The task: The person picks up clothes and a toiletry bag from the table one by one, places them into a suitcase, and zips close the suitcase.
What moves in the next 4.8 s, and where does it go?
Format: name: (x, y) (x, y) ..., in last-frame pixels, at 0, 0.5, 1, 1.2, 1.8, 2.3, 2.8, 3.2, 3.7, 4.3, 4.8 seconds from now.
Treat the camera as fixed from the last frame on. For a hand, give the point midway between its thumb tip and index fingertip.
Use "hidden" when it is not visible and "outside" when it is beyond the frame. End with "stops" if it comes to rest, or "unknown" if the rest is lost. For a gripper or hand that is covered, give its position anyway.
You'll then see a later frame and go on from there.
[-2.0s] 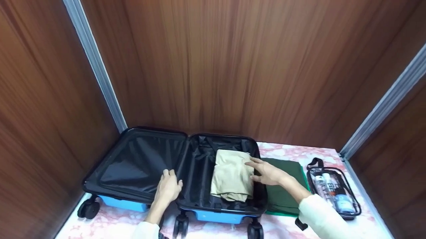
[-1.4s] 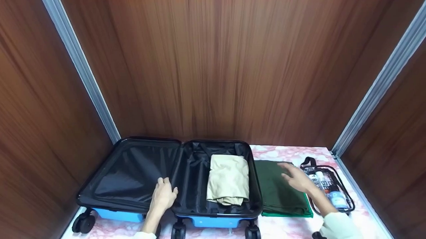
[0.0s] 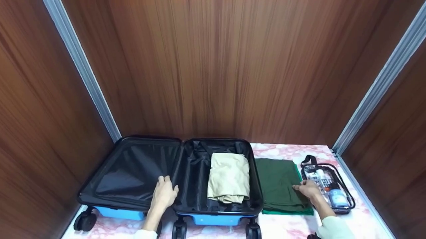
right hand: (301, 184) (300, 182) (299, 181) (299, 179) (293, 176) (291, 176) (291, 174) (291, 167) (291, 171) stops

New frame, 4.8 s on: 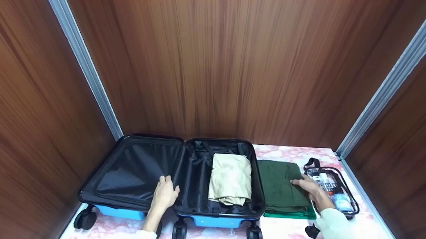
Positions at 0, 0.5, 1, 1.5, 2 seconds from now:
folded dark olive garment: (283, 186) (282, 185) (281, 183) (283, 178) (287, 172)

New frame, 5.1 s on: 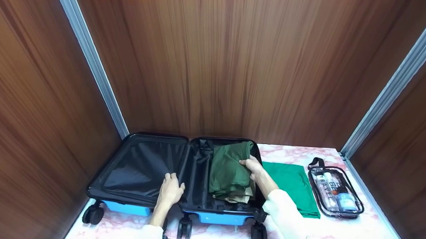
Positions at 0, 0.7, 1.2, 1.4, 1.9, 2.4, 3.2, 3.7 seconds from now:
folded dark olive garment: (230, 169) (222, 166) (229, 173) stops
right hand: (242, 156) (235, 151) (247, 161) (250, 162) (252, 161) (247, 172) (260, 172) (304, 171)

